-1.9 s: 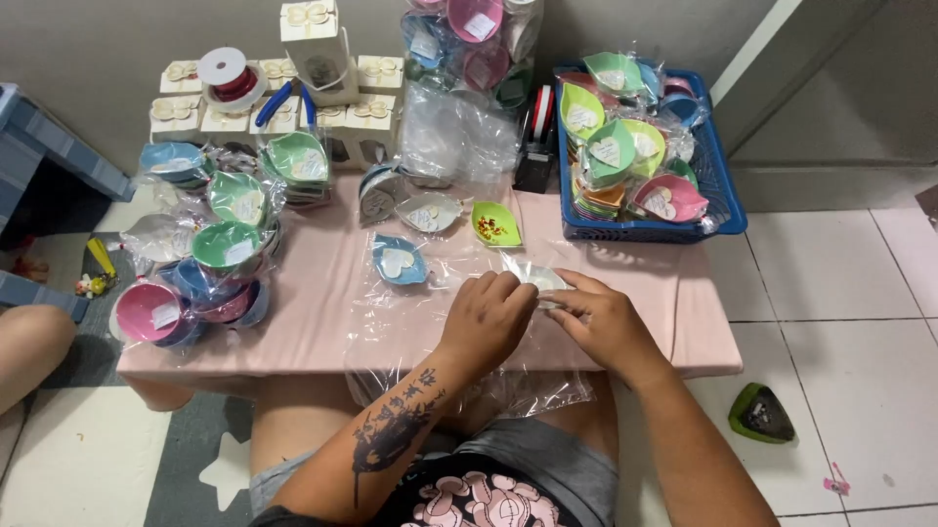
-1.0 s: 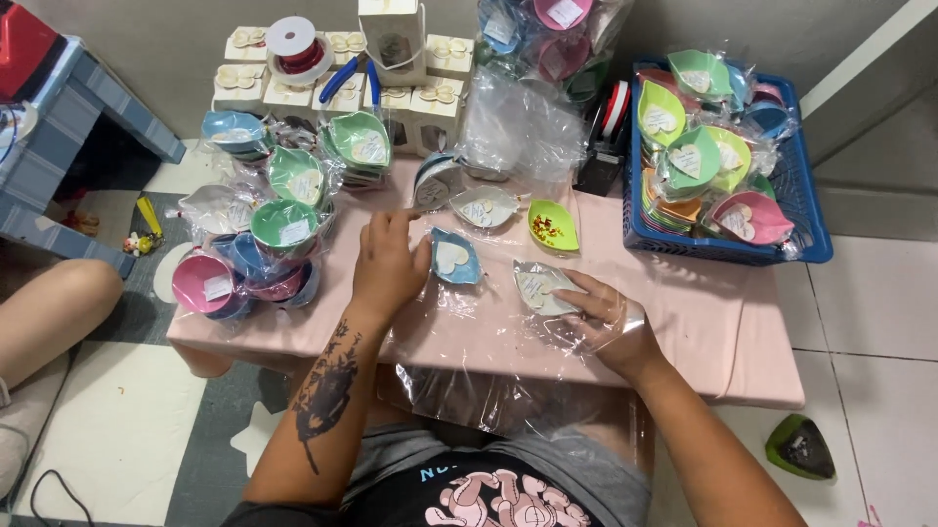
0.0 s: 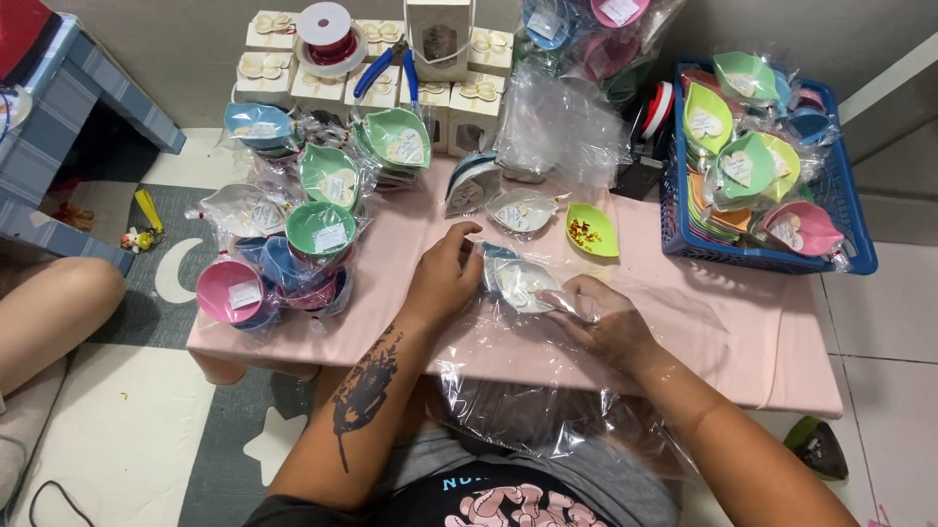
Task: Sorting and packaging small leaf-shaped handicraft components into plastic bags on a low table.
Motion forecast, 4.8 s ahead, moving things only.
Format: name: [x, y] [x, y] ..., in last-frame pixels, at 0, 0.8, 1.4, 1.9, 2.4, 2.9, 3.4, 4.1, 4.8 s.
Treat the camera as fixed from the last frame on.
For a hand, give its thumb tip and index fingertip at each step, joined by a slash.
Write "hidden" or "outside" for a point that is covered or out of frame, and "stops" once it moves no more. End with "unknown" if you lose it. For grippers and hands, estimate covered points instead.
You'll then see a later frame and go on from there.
clear plastic bag: [539, 359] [533, 347] [536, 346] [538, 348] [538, 351] [539, 346] [542, 347] [564, 341] [559, 342]
wrapped white leaf dish: [526, 285] [505, 269] [504, 265] [505, 271] [506, 271] [500, 262] [511, 270] stops
wrapped white leaf dish: [522, 214] [522, 214] [522, 214] [522, 214] [522, 214] [522, 214] [522, 214] [517, 213] [539, 205]
left hand: [479, 258]/[480, 233] [487, 257]/[486, 235] [489, 260]/[485, 238] [497, 275]/[495, 245] [496, 270]/[493, 244] [499, 270]/[498, 238] [506, 279]/[507, 246] stops
right hand: [546, 318]/[555, 305] [529, 298]/[515, 275] [536, 293]/[529, 270] [529, 290]/[522, 258] [531, 299]/[530, 288] [531, 308]/[503, 283] [562, 318]/[533, 285] [556, 225]/[535, 207] [562, 235]/[553, 212]

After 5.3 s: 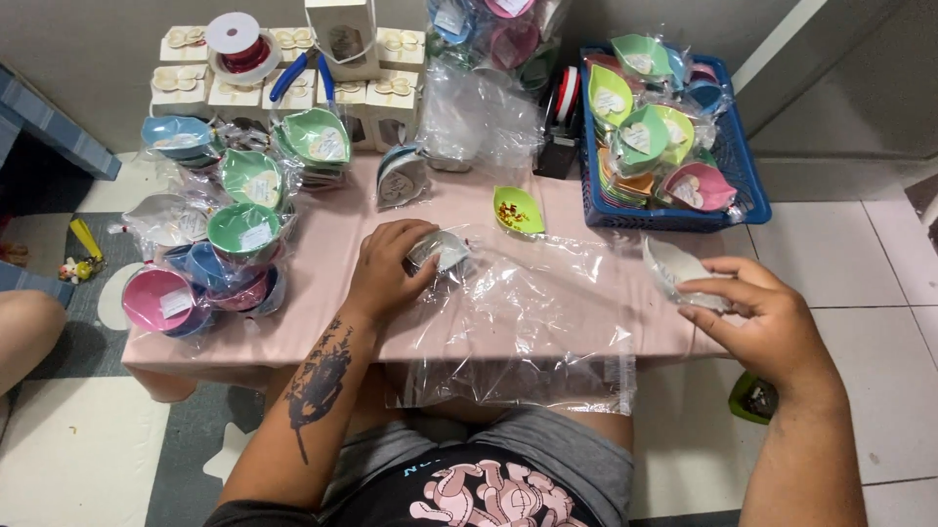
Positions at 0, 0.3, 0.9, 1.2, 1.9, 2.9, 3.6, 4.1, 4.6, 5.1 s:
clear plastic bag: [520, 322] [510, 319] [503, 321] [493, 320] [504, 330] [494, 327] [487, 325] [488, 322] [494, 320] [500, 318]
wrapped white leaf dish: [679, 274] [617, 318] [492, 285] [473, 302] [494, 307] [470, 298] [449, 295] [433, 294] [439, 286] [445, 283]
left hand: [436, 259]/[437, 231] [439, 261]/[437, 230] [434, 255]/[440, 227] [431, 252]/[438, 227] [412, 260]/[409, 268] [433, 272]/[407, 231] [436, 278]/[411, 234] [441, 283]/[413, 227] [464, 303]/[457, 249] [469, 285]/[458, 241]
right hand: [688, 316]/[686, 290] [634, 344]/[617, 327] [515, 288]/[493, 259] [508, 301]/[484, 290] [518, 336]/[508, 321] [493, 320]/[487, 301] [480, 317]/[482, 310] [470, 315]/[463, 294] [472, 306]/[483, 290] [482, 303]/[476, 285]

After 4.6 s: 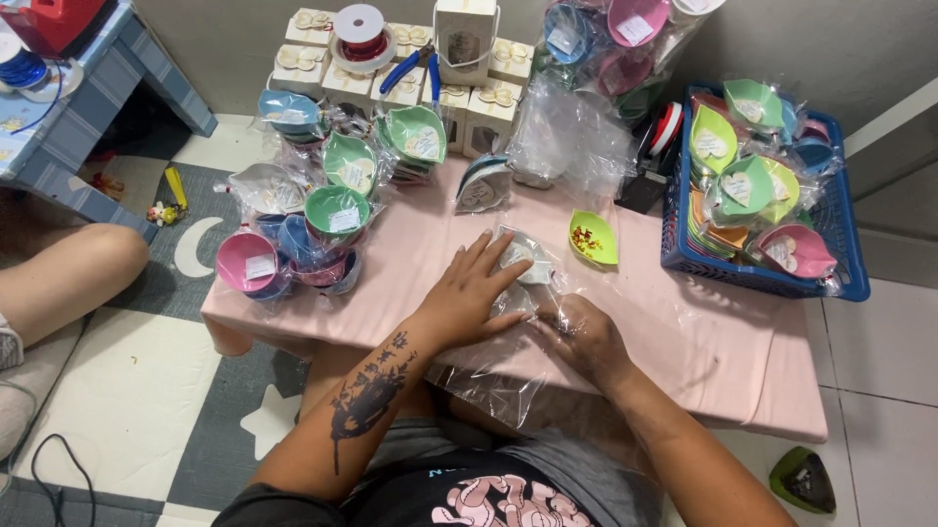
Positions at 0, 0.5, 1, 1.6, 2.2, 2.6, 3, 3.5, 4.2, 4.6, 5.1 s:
clear plastic bag: [545, 343] [552, 342] [548, 337] [558, 351] [558, 351] [558, 351] [558, 351] [551, 343] [552, 316] [550, 321] [540, 319]
wrapped grey-white leaf dish: [484, 187] [484, 187] [484, 187] [487, 190] [485, 187] [581, 360] [652, 380] [666, 343] [738, 371] [671, 362] [631, 332]
left hand: [525, 322]/[528, 267] [534, 306]/[530, 259] [509, 292]/[513, 250] [467, 210]/[455, 176] [451, 192]/[450, 174] [555, 340]/[557, 325] [505, 269]/[485, 245] [485, 236]/[486, 242] [600, 382]/[596, 368] [648, 399]/[620, 386] [638, 373]/[608, 368]
right hand: [529, 326]/[543, 312] [541, 325]/[538, 306] [544, 312]/[549, 268] [592, 357]/[590, 316] [679, 386]/[679, 363] [675, 404]/[692, 361] [679, 372]/[677, 358] [684, 343]/[679, 338] [770, 382]/[774, 359] [698, 366]/[690, 343] [664, 360]/[657, 323]

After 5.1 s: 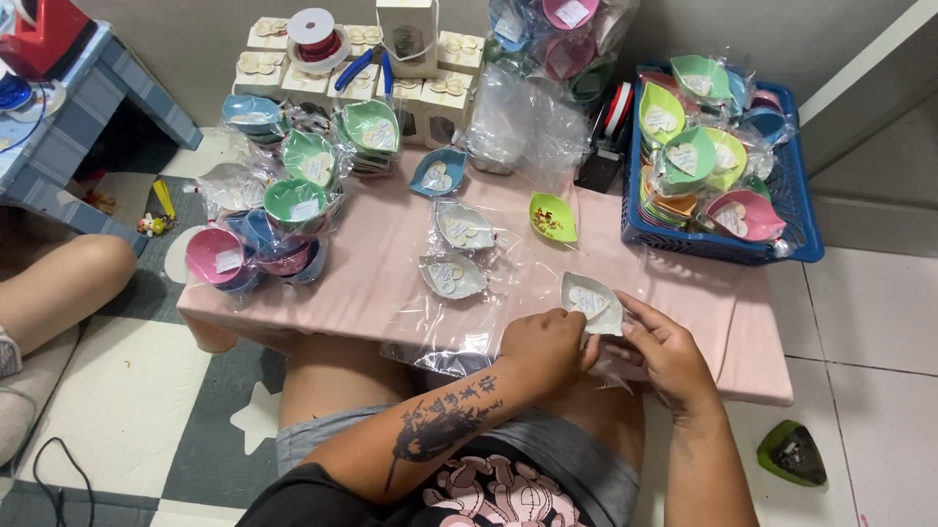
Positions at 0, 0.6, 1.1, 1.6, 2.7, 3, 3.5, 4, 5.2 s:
wrapped grey-white leaf dish: [592, 303] [580, 294] [583, 291] [544, 290] [463, 284] [452, 278] [454, 267] [462, 269] [462, 269]
left hand: [595, 340]/[570, 339] [578, 336]/[566, 331] [571, 335]/[558, 328] [579, 349]/[567, 344] [467, 276]/[466, 258] [412, 254]/[404, 244] [420, 259]/[412, 256] [422, 255]/[411, 249] [455, 227]/[455, 196]
right hand: [623, 328]/[618, 293] [614, 319]/[609, 290] [616, 316]/[608, 292] [577, 301]/[568, 274] [494, 306]/[486, 288] [481, 296]/[457, 287] [472, 289]/[443, 271] [505, 264]/[496, 244] [506, 236]/[515, 210]

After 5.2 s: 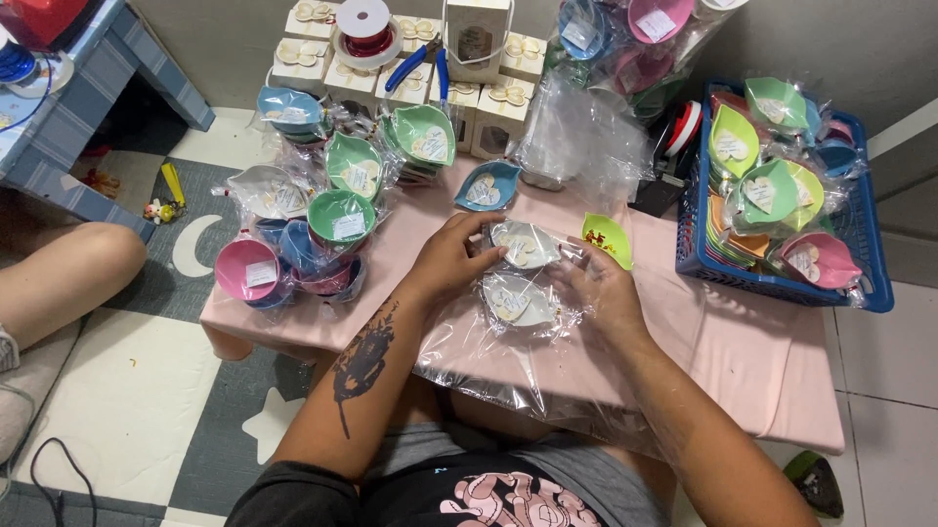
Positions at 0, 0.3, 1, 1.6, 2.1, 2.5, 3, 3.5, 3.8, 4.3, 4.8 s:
clear plastic bag: [545, 331] [546, 332] [543, 334] [541, 333] [540, 332] [543, 332] [543, 335] [544, 336] [540, 336] [542, 335] [556, 348]
wrapped grey-white leaf dish: [507, 297] [507, 297] [503, 293] [503, 291] [505, 290] [505, 282] [502, 282] [495, 281] [496, 283] stops
left hand: [503, 253]/[504, 218] [503, 253]/[503, 219] [502, 250]/[500, 218] [502, 251]/[501, 221] [506, 258]/[489, 212] [476, 298]/[457, 261] [481, 299]/[450, 247] [486, 298]/[464, 239] [494, 286]/[470, 226] [503, 257]/[507, 228] [492, 203]/[479, 189]
right hand: [562, 268]/[570, 239] [579, 303]/[580, 281] [546, 317]/[547, 304] [527, 313]/[516, 297] [526, 312]/[515, 293] [522, 316]/[515, 287] [516, 330]/[509, 289] [528, 309]/[532, 290] [525, 302]/[533, 253] [523, 302]/[528, 259] [600, 351]/[590, 326]

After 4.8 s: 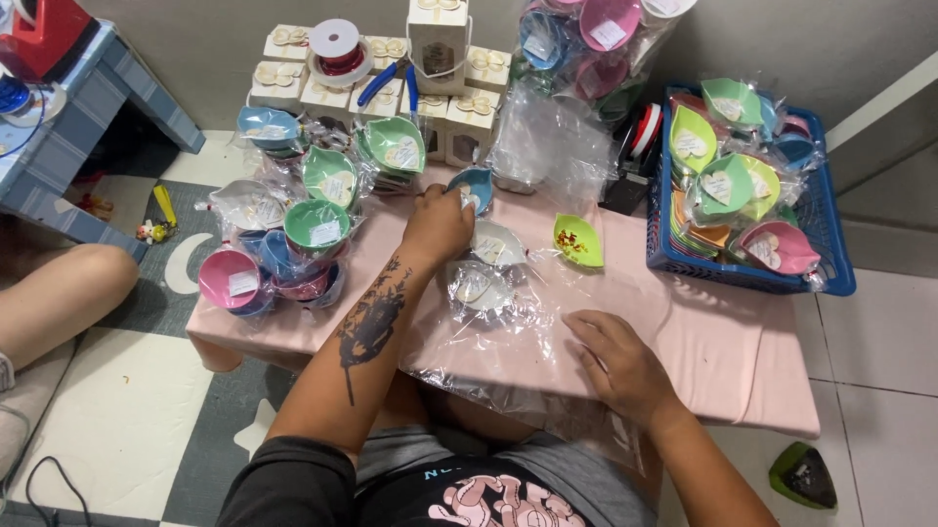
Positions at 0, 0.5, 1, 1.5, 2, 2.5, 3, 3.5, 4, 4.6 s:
clear plastic bag: [528, 337] [528, 337] [528, 337] [531, 343] [542, 358] [521, 347] [512, 347] [510, 345] [508, 344] [523, 338]
wrapped blue leaf dish: [471, 189] [546, 224] [652, 395] [695, 399] [619, 346] [534, 353] [485, 350] [455, 345] [450, 340] [461, 324]
left hand: [471, 209]/[458, 197] [519, 246]/[525, 220] [593, 408]/[607, 377] [658, 444]/[648, 420] [450, 317]/[448, 296] [444, 300]/[439, 267] [444, 297]/[440, 261] [444, 295]/[440, 260] [448, 306]/[441, 258] [441, 277]/[435, 236]
right hand: [574, 345]/[564, 321] [699, 371]/[692, 352] [676, 382]/[671, 367] [716, 393]/[703, 375] [630, 377]/[630, 319] [562, 376]/[550, 332] [519, 374]/[514, 350] [497, 361]/[486, 353] [497, 359]/[482, 340] [525, 338]/[508, 308]

